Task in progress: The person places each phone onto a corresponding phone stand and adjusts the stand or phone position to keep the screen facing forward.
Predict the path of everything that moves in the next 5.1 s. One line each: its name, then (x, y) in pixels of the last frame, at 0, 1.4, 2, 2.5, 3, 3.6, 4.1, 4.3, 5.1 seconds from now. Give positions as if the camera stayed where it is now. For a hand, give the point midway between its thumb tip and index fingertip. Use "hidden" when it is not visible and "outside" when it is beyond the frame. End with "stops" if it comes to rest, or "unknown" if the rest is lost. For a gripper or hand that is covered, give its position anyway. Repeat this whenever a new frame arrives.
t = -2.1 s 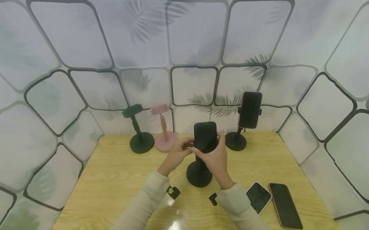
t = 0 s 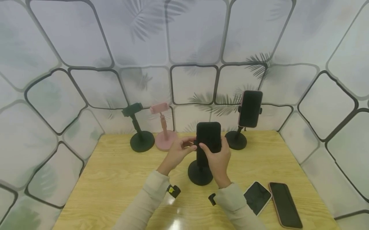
black phone: (209, 144) (208, 144) (208, 143) (210, 130) (214, 118) (216, 110) stops
black phone stand: (201, 169) (203, 172) (203, 170) (204, 157) (207, 145) (210, 137) stops
phone in white case: (257, 197) (257, 197) (257, 197) (249, 203) (250, 200) (252, 201) (254, 205) stops
left hand: (197, 142) (200, 156) (201, 155) (203, 144) (207, 134) (210, 125) (188, 119) (168, 120) (172, 127)
right hand: (206, 140) (224, 150) (239, 189) (248, 190) (255, 190) (249, 190) (250, 191) (251, 191) (254, 192)

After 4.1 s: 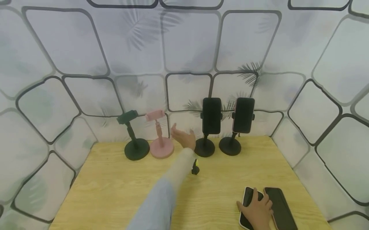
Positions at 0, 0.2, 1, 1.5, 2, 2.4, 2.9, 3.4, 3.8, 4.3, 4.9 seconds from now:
phone in white case: (251, 208) (251, 207) (252, 207) (245, 204) (240, 197) (239, 196) (235, 193) (242, 187) (246, 176) (247, 167) (242, 164)
pink phone stand: (160, 135) (160, 135) (164, 139) (181, 155) (193, 163) (195, 166) (194, 166) (196, 167) (201, 172) stops
left hand: (184, 125) (164, 127) (167, 133) (185, 149) (197, 160) (199, 162) (199, 160) (202, 164) (207, 169) stops
right hand: (246, 196) (247, 196) (250, 197) (243, 193) (238, 189) (237, 194) (235, 188) (240, 181) (243, 172) (244, 163) (238, 160)

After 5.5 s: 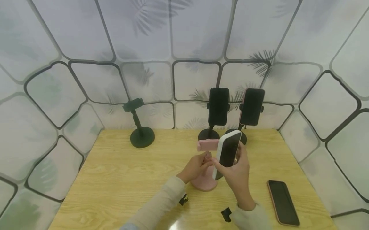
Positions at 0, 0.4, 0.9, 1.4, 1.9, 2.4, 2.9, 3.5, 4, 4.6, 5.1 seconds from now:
phone in white case: (228, 154) (227, 156) (218, 154) (212, 153) (212, 152) (214, 151) (218, 150) stops
pink phone stand: (206, 165) (207, 168) (205, 170) (203, 173) (203, 173) (203, 172) (207, 170) stops
left hand: (212, 162) (213, 160) (204, 146) (207, 146) (206, 146) (207, 145) (209, 145) stops
right hand: (222, 150) (222, 151) (214, 147) (209, 146) (209, 147) (210, 146) (214, 145) stops

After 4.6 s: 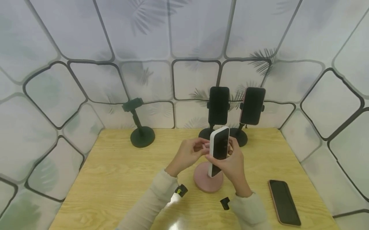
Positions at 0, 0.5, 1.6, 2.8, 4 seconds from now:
phone in white case: (219, 150) (218, 151) (221, 149) (219, 149) (201, 143)
pink phone stand: (208, 170) (208, 169) (211, 169) (209, 174) (197, 170)
left hand: (210, 147) (209, 147) (209, 149) (206, 146) (192, 140)
right hand: (215, 146) (214, 148) (218, 145) (218, 141) (199, 134)

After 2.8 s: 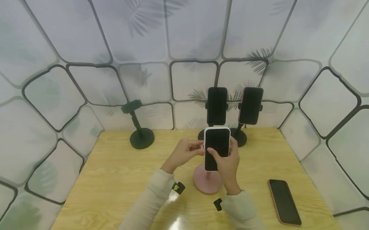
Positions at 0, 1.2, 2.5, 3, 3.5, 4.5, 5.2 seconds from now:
phone in white case: (217, 149) (200, 143) hidden (196, 142) (182, 130) (179, 112) (179, 112)
pink phone stand: (208, 174) (196, 170) hidden (196, 170) (183, 157) (180, 137) (180, 137)
phone in pink case: (284, 202) (284, 202) (284, 202) (281, 202) (282, 200) (281, 199) (275, 194)
left hand: (205, 146) (191, 140) unknown
right hand: (217, 141) (198, 134) (233, 162) (270, 185) (271, 191) (276, 191) unknown

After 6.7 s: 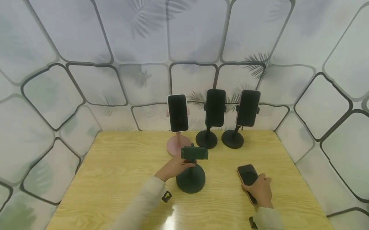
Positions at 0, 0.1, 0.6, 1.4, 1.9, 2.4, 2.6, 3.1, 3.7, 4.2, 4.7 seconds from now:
phone in pink case: (251, 184) (251, 184) (249, 181) (234, 157) (219, 156) (215, 156) stops
dark green phone stand: (192, 169) (196, 170) (207, 166) (207, 166) (206, 168) (203, 170) (203, 170) (201, 175) stops
left hand: (196, 161) (200, 161) (212, 160) (212, 159) (210, 159) (210, 157) (209, 159) (209, 161) (202, 152) (206, 153) (207, 154)
right hand: (251, 183) (251, 182) (248, 176) (230, 152) (217, 150) (213, 150) stops

